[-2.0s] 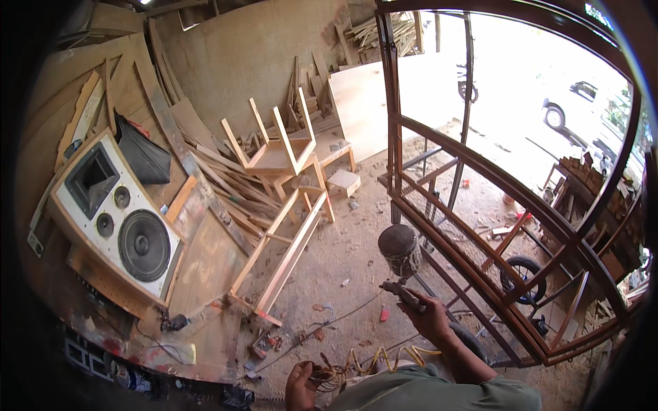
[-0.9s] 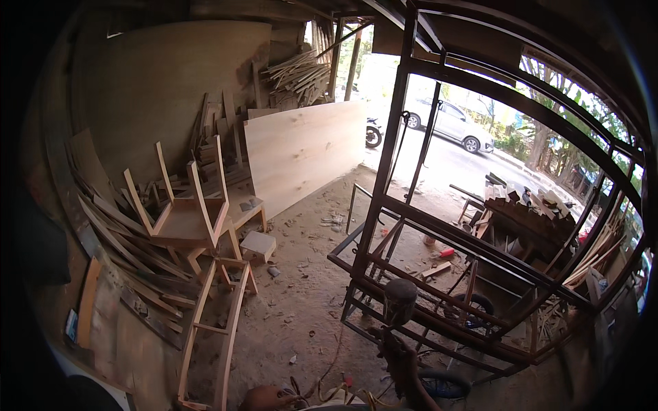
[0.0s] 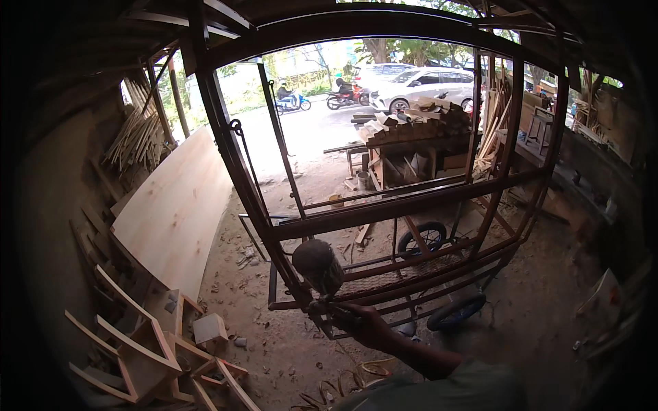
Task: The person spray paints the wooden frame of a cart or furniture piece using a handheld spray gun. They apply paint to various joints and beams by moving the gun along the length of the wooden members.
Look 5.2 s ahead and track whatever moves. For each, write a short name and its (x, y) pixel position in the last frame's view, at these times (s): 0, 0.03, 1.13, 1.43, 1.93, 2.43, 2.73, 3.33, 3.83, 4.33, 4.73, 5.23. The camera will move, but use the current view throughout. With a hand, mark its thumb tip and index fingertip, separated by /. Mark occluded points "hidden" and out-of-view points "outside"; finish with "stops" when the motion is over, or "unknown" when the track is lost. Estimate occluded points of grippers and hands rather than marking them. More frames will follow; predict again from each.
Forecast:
paint spray gun with cup: (325, 292) (327, 280) (433, 52) (521, 71) (585, 97) (603, 105) (607, 111) (594, 118) (582, 114) (562, 106) (520, 94) (442, 82)
yellow coiled air hose: (344, 384) (345, 380) (360, 329) (438, 299) (513, 269) (537, 253) (538, 249) (524, 254) (518, 243) (492, 252) (445, 272) (380, 297)
left hand: outside outside/(310, 410) outside (372, 400)/(358, 395) (414, 374)/(404, 371) (436, 362)/(429, 359) (441, 359)/(433, 357) (440, 361)/(436, 355) (441, 363)/(433, 362) (421, 376)/(407, 375) (399, 390)/(383, 390) (375, 403)/(360, 402)
right hand: (337, 320)/(334, 299) (340, 313)/(337, 293) (412, 86)/(418, 80) (510, 93)/(508, 90) (579, 108)/(576, 110) (595, 105)/(597, 108) (597, 110)/(600, 107) (584, 118)/(588, 114) (573, 117)/(576, 116) (549, 115)/(549, 113) (508, 111)/(509, 109) (426, 111)/(428, 104)

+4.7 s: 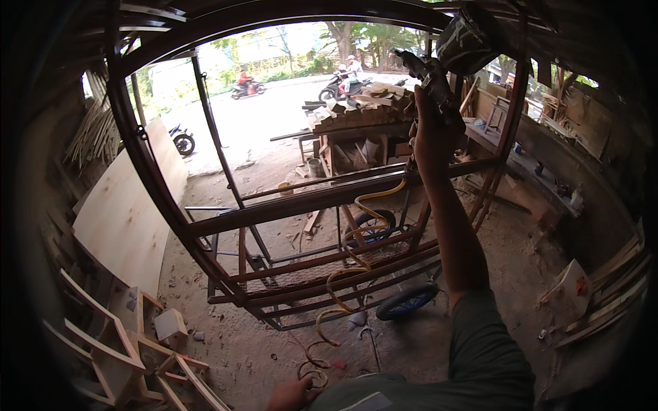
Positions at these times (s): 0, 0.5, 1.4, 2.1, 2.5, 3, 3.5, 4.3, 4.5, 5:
paint spray gun with cup: (438, 70) (307, 64) (213, 131) (194, 56) (218, 38) (344, 15) (419, 9) (320, 11) (276, 16) (190, 41)
yellow coiled air hose: (339, 277) (264, 301) (247, 326) (159, 272) (154, 226) (226, 188) (302, 187) (221, 190) (191, 200) (148, 222)
left hand: (323, 390)/(310, 389) (300, 402)/(288, 400) outside outside (162, 410)/(176, 398) (162, 382)/(177, 365) (178, 358)/(196, 345) (183, 380)/(197, 365) (182, 389)/(194, 375) (183, 403)/(192, 392)
right hand: (419, 91)/(424, 89) (287, 101)/(295, 92) (207, 145)/(206, 141) (188, 43)/(190, 38) (210, 33)/(214, 32) (334, 16)/(345, 9) (406, 18)/(418, 5) (312, 14)/(324, 10) (270, 20)/(279, 17) (192, 38)/(196, 41)

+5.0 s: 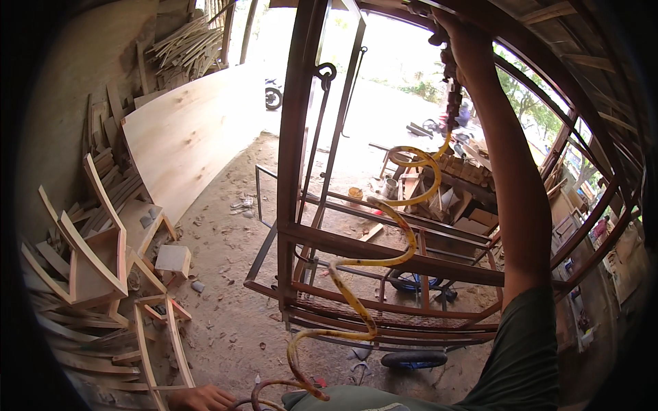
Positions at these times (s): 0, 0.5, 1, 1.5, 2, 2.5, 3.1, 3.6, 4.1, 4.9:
paint spray gun with cup: (432, 12) (476, 33) (566, 97) (602, 130) (607, 143) (583, 149) (562, 255) (604, 272) (601, 230) (608, 225)
yellow coiled air hose: (337, 275) (387, 263) (483, 261) (507, 272) (516, 263) (490, 257) (511, 366) (541, 348) (583, 312) (588, 311)
left hand: outside outside outside (244, 404)/(272, 395) (283, 388)/(299, 385) (266, 390)/(284, 388) (250, 399)/(268, 397) outside outside outside
right hand: (438, 12)/(437, 18) (480, 28)/(483, 39) (561, 93)/(564, 96) (592, 124)/(600, 135) (596, 142)/(607, 140) (580, 146)/(581, 153) (565, 269)/(561, 262) (603, 273)/(599, 273) (601, 228)/(597, 226) (606, 224)/(602, 223)

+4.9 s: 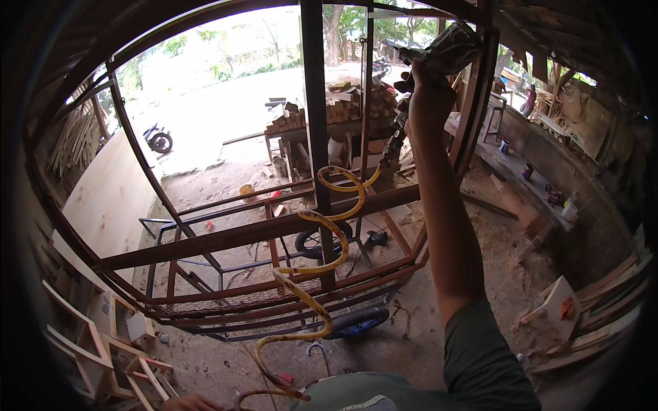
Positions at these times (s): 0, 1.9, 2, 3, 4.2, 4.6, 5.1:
paint spray gun with cup: (428, 62) (461, 69) (454, 69) (439, 168) (385, 5) outside outside
yellow coiled air hose: (293, 277) (356, 273) (352, 275) (389, 352) (283, 359) (248, 329) (225, 329)
right hand: (416, 61)/(414, 66) (439, 73)/(444, 78) (431, 76)/(435, 78) (428, 216)/(428, 194) (374, 53)/(374, 34) outside outside

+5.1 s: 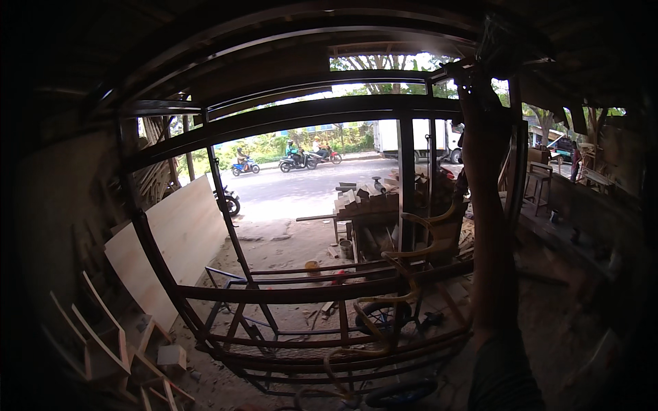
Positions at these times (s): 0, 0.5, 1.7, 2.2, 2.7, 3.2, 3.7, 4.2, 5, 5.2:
paint spray gun with cup: (478, 72) (350, 70) (135, 158) (123, 140) (150, 241) (201, 321) (257, 387) (286, 402) (287, 405) (267, 403)
yellow coiled air hose: (380, 302) (262, 327) (142, 343) (130, 348) (181, 385) outside outside outside outside outside
right hand: (460, 99)/(461, 81) (332, 97)/(334, 81) (126, 172)/(130, 161) (122, 161)/(117, 148) (151, 265)/(145, 248) (203, 337)/(202, 325) (265, 405)/(260, 392) outside/(290, 406) outside outside

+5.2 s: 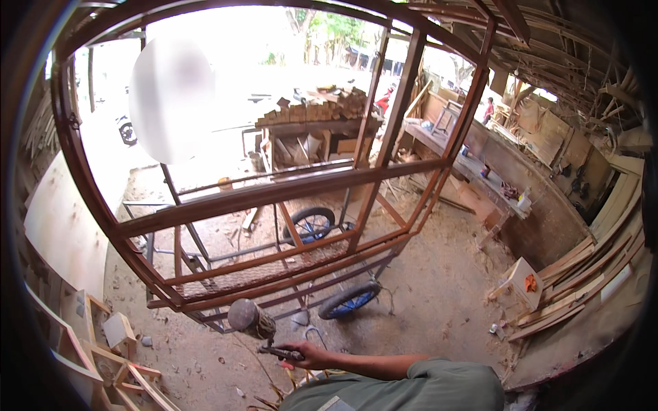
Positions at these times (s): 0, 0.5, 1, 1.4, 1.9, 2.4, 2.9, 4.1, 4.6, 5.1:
paint spray gun with cup: (266, 340) (205, 359) (108, 341) (89, 305) (93, 257) (114, 206) (133, 201) (105, 229) (74, 249) (115, 277)
yellow coiled air hose: (290, 380) (240, 405) (145, 383) (109, 343) (92, 306) (107, 259) (121, 242) (119, 249) (111, 241) (115, 245)
left hand: outside outside (158, 409)/outside (116, 375)/(118, 384) (89, 333)/(88, 337) (101, 284)/(100, 287) (121, 237)/(123, 240) (149, 230)/(158, 234) (129, 230)/(131, 235) (120, 225)/(124, 233)
right hand: (284, 363)/(273, 349) (225, 379)/(215, 370) (122, 356)/(115, 346) (95, 319)/(93, 310) (90, 272)/(93, 265) (107, 220)/(111, 214) (123, 212)/(129, 207) (100, 228)/(104, 230) (83, 242)/(83, 246) (117, 267)/(119, 274)

